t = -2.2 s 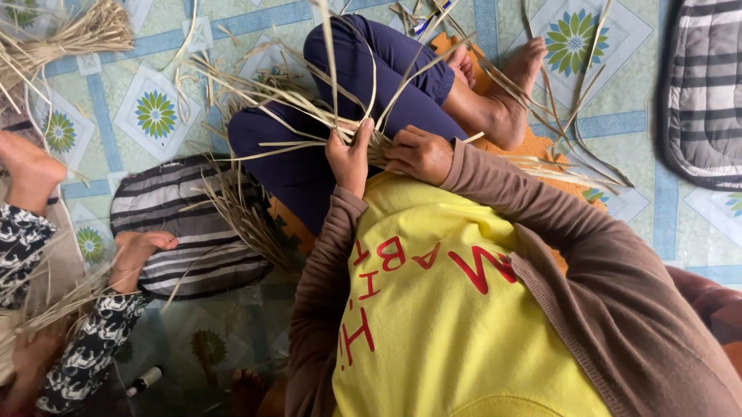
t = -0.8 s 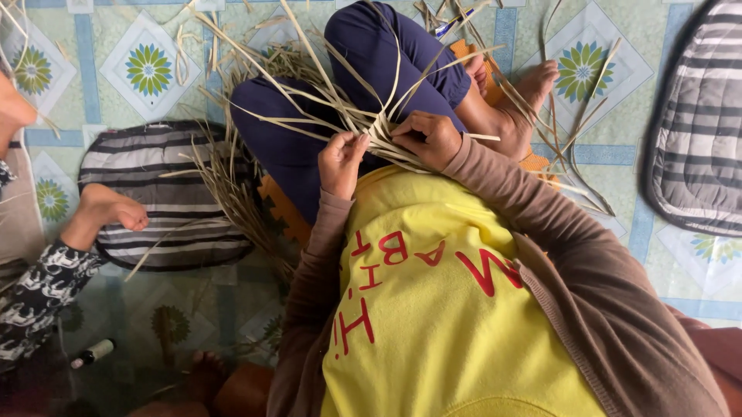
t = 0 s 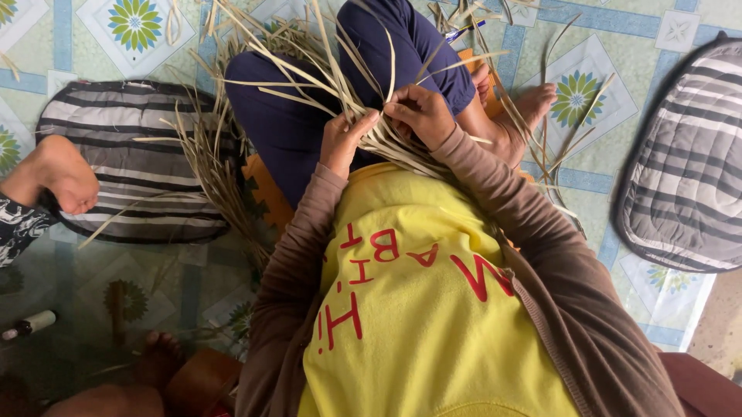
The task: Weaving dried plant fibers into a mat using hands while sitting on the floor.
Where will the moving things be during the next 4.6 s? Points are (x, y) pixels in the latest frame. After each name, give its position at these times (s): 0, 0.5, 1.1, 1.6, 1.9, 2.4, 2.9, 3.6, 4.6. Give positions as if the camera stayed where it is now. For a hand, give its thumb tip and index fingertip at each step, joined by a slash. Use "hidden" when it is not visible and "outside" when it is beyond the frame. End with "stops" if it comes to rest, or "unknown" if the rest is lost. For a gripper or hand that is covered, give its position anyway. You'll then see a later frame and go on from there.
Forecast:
partly woven mat of dried fiber strips: (378, 130) (380, 129) (381, 131) (382, 128) (380, 126) (384, 128) (386, 129) (398, 125) (398, 125)
single dried fiber strip: hidden hidden hidden hidden hidden hidden hidden (550, 114) (439, 165)
left hand: (386, 111)/(371, 134) (383, 113)/(380, 117) (380, 131)/(376, 126) (378, 125)/(373, 127) (380, 120)/(373, 124) (373, 117)/(373, 125) (355, 126)/(355, 137) (314, 144)/(312, 134) (392, 135)/(408, 128)
right hand: (386, 108)/(390, 106) (385, 106)/(392, 105) (384, 140)/(390, 128) (389, 142)/(394, 134) (382, 144)/(392, 128) (395, 141)/(401, 132) (582, 109)/(583, 104) (514, 116)/(520, 114) (494, 188)/(484, 188)

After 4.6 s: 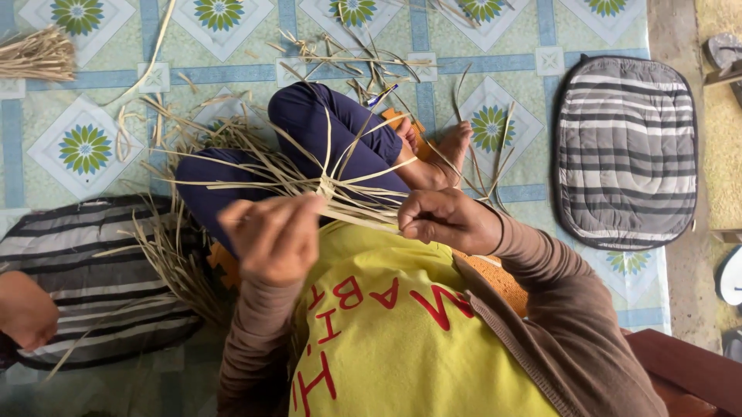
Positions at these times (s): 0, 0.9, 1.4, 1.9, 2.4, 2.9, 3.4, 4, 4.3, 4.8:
single dried fiber strip: (357, 219) (334, 191) (337, 184) (313, 203) (291, 215) (318, 191) (322, 185) (328, 175) (347, 141) (322, 181)
left hand: (308, 202)/(321, 193) (324, 197)/(330, 190) (268, 242)/(268, 245) (299, 211)/(300, 207) (242, 243)/(249, 253) (302, 205)/(303, 204) (322, 198)/(320, 198) (314, 196)/(311, 198) stops
right hand: (410, 229)/(403, 230) (337, 197)/(339, 193) (440, 97)/(438, 101) (338, 198)/(332, 189) (333, 175)/(337, 172) (330, 175)/(332, 172) (330, 173)/(330, 171) (337, 151)/(339, 153) (376, 80)/(379, 81) (324, 159)/(323, 161)

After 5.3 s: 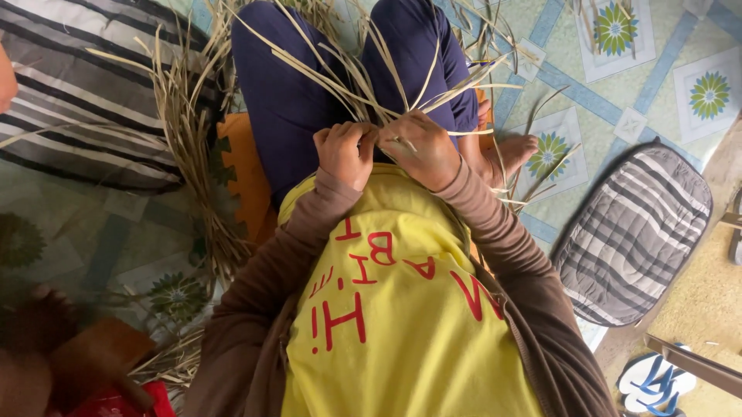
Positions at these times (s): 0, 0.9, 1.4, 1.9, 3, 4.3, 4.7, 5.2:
partly woven mat of dried fiber strips: (378, 132) (393, 133) (388, 135) (391, 134) (389, 136) (390, 138) (386, 136) (393, 134)
left hand: (373, 128)/(375, 133) (379, 129)/(386, 124) (382, 130)/(385, 131) (381, 137)/(381, 135) (385, 137)/(377, 138) (388, 131)/(381, 138) (387, 128)/(381, 142) (391, 137)/(387, 132)
right hand: (379, 136)/(389, 137) (392, 148)/(400, 143) (394, 134)/(395, 132) (393, 121)/(397, 115) (395, 124)/(396, 118) (389, 137)/(410, 149) (391, 133)/(396, 127) (401, 115)/(419, 122)

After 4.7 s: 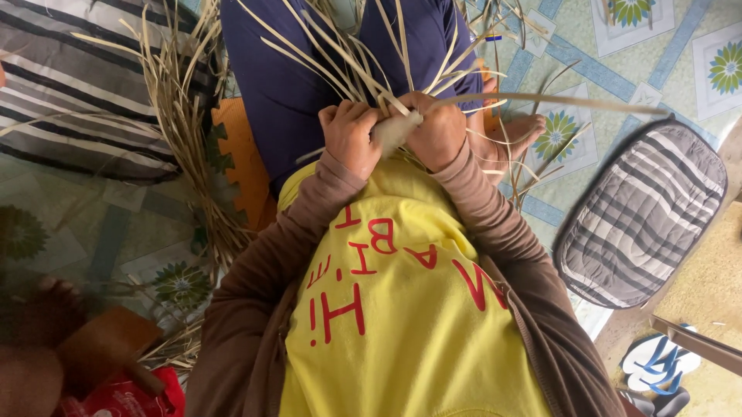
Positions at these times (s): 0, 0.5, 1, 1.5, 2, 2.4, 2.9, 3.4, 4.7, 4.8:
left hand: (389, 112)/(383, 127) (394, 121)/(389, 116) (392, 121)/(387, 121) (389, 119)/(383, 124) (389, 116)/(389, 117) (392, 112)/(390, 119) (391, 114)/(387, 121) (395, 107)/(384, 124) (399, 116)/(399, 105) (401, 114)/(397, 105)
right hand: (393, 118)/(399, 111) (404, 98)/(423, 106) (402, 100)/(409, 104) (399, 108)/(398, 101) (409, 127)/(407, 125) (423, 128)/(420, 123) (398, 129)/(414, 127) (399, 127)/(398, 112) (404, 99)/(402, 85) (403, 101)/(401, 83)

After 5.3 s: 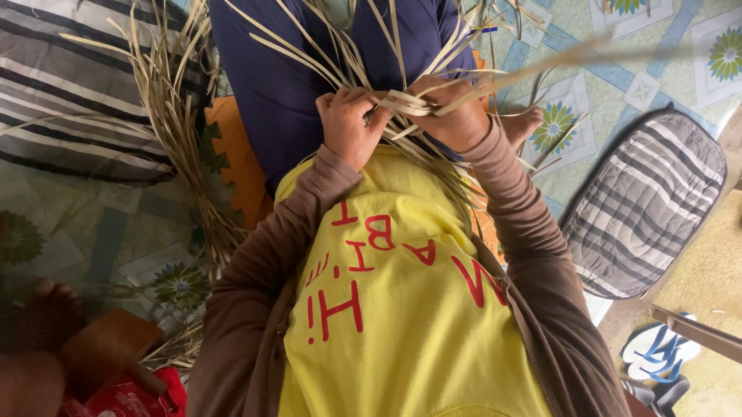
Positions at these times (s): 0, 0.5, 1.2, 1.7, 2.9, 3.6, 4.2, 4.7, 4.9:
right hand: (404, 109)/(409, 101) (403, 116)/(404, 113) (399, 119)/(420, 114) (399, 127)/(404, 117) (618, 92)/(555, 145) (405, 94)/(414, 99) (392, 130)/(406, 135) (445, 101)/(454, 108) (416, 107)/(442, 106)

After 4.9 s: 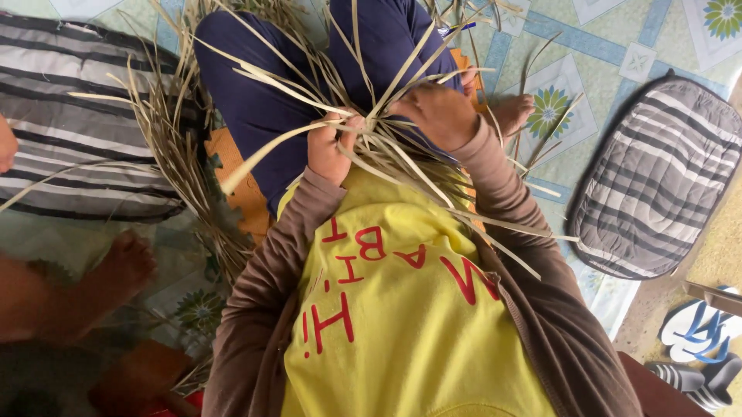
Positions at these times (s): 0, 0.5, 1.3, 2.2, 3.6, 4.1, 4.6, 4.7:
partly woven mat of dried fiber strips: (370, 125) (360, 118) (363, 116) (366, 108) (360, 98) (360, 102) (365, 112) (356, 109)
left hand: (358, 121)/(358, 118) (346, 110)/(346, 106) (347, 107)/(351, 109) (299, 67)/(308, 73) (340, 111)/(333, 110) (336, 97)/(339, 103) (348, 112)/(343, 117) (337, 110)/(335, 118)
right hand: (391, 111)/(418, 106) (384, 139)/(380, 105) (374, 153)/(390, 98) (388, 132)/(395, 116) (360, 128)/(357, 122) (363, 133)/(358, 124) (370, 166)/(390, 145) (412, 148)/(424, 135)

